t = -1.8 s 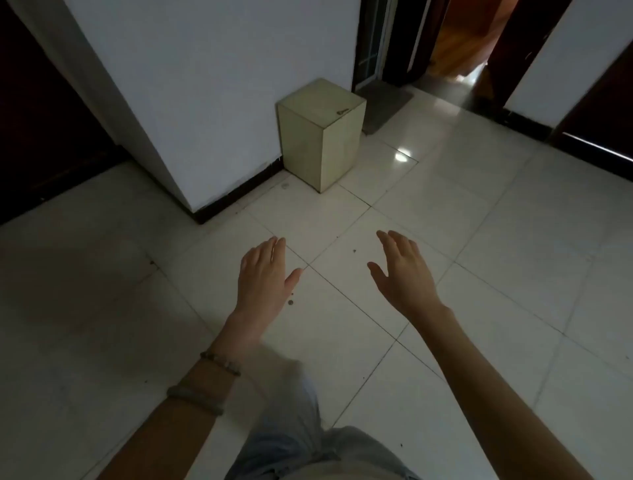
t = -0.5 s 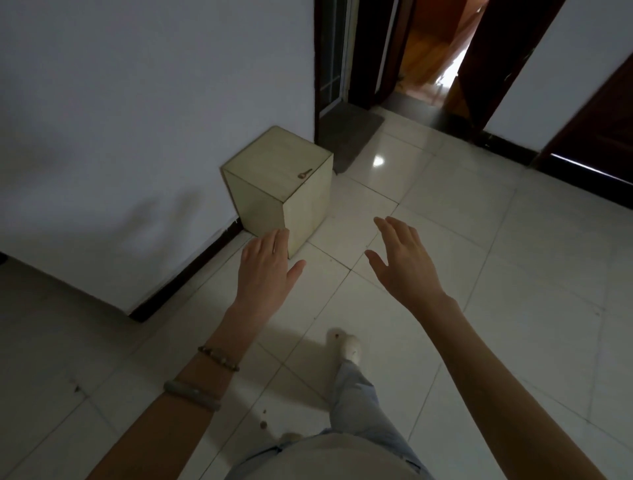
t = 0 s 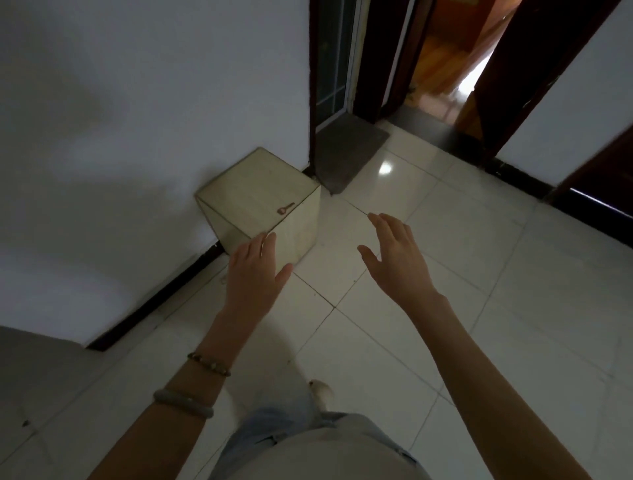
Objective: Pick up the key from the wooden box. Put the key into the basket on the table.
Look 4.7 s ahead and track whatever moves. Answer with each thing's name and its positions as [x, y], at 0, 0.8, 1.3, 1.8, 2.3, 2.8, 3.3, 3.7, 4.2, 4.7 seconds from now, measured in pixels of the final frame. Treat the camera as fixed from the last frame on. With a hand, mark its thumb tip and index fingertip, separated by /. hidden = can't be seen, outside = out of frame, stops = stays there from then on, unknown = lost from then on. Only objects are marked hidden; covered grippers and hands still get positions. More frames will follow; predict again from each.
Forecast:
brass key with red label: [285, 209] [285, 209] [285, 209] [285, 209] [285, 209] [282, 210] [282, 211] [270, 167] [254, 118] [245, 149]
left hand: [287, 267]/[269, 240] [291, 151]/[275, 134] [274, 127]/[257, 117] [266, 145]/[244, 141] [268, 187]/[248, 188] [271, 216]/[255, 217] [275, 217]/[259, 217] [267, 190]/[247, 190] [246, 159]/[217, 162] [255, 188]/[229, 201]
right hand: [361, 246]/[372, 214] [341, 125]/[346, 108] [310, 102]/[310, 87] [292, 116]/[285, 110] [283, 170]/[277, 167] [282, 208]/[280, 206] [282, 209]/[284, 207] [271, 166]/[272, 161] [245, 112]/[244, 111] [232, 137]/[233, 142]

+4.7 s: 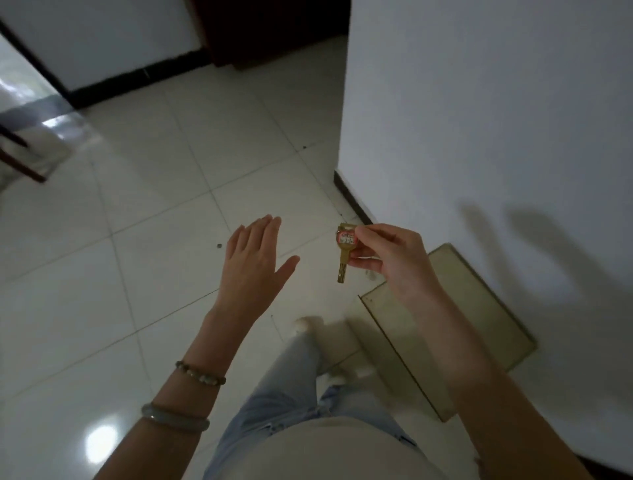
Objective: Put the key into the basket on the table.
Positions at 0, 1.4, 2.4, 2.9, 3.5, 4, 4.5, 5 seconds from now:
brass key with red label: [344, 250] [220, 21] outside outside outside outside outside outside
left hand: [295, 257]/[275, 222] [181, 44]/[165, 25] outside outside outside outside outside outside
right hand: [356, 232]/[350, 233] [221, 5]/[220, 11] outside outside outside outside outside outside

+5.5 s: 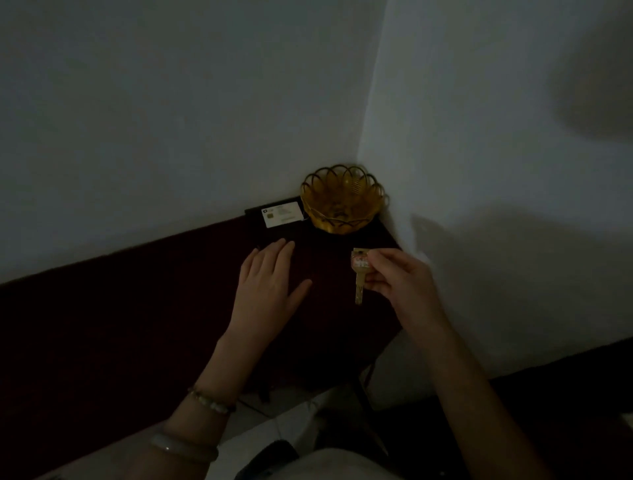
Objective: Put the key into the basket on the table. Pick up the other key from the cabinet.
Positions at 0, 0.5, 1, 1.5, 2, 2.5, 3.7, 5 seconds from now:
brass key with red label: [360, 273] [347, 211] [337, 203] [339, 210] [339, 208] [339, 208] hidden hidden
left hand: [306, 282]/[288, 244] [295, 248]/[276, 215] [277, 238]/[259, 208] [277, 241]/[259, 213] [289, 247]/[270, 216] [318, 263]/[301, 227] outside unknown
right hand: [369, 253]/[361, 252] [356, 195]/[349, 194] [340, 190]/[336, 193] [341, 198]/[344, 201] [343, 215]/[347, 191] [369, 249]/[377, 220] outside unknown

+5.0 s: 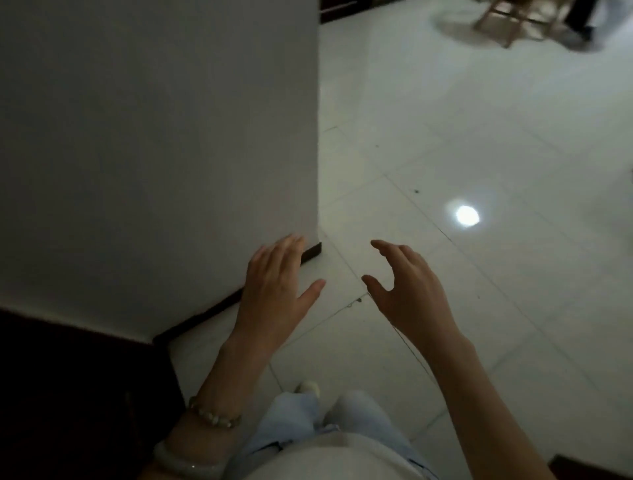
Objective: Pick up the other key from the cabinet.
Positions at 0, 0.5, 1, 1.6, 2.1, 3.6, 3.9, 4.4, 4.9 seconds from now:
left hand: [322, 279]/[302, 238] [459, 266]/[461, 226] outside outside outside outside outside outside outside
right hand: [363, 277]/[373, 239] [507, 283]/[540, 258] outside outside outside outside outside outside outside

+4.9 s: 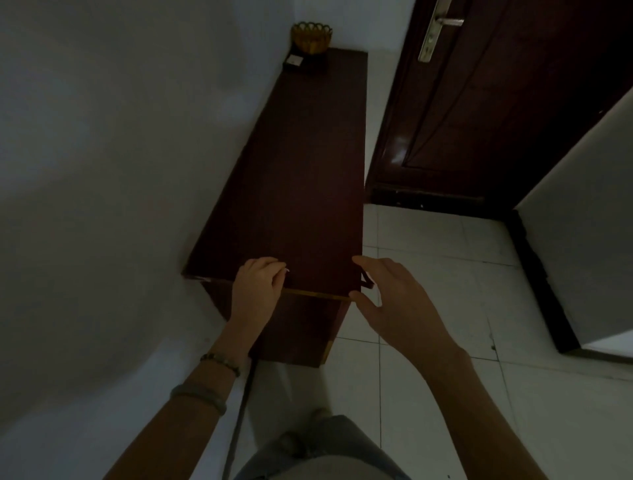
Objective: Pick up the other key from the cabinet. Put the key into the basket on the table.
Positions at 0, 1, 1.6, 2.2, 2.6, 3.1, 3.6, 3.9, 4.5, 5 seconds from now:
silver key with square head: [286, 270] [457, 266] [515, 234] [474, 151] [452, 117] [421, 72] [380, 53] [353, 37] [315, 32] [313, 46]
left hand: [280, 272]/[281, 265] [447, 247]/[467, 249] [508, 218]/[527, 219] [472, 140]/[479, 140] [450, 105]/[456, 103] [416, 61]/[421, 60] [374, 42]/[377, 42] [348, 28]/[349, 29] [310, 22]/[308, 22] [310, 38]/[311, 38]
right hand: [349, 289]/[354, 253] [527, 295]/[529, 265] [572, 252]/[572, 231] [511, 169]/[510, 156] [490, 120]/[488, 108] [448, 70]/[444, 61] [409, 51]/[404, 43] [382, 39]/[377, 32] [357, 28]/[351, 22] [353, 28]/[346, 23]

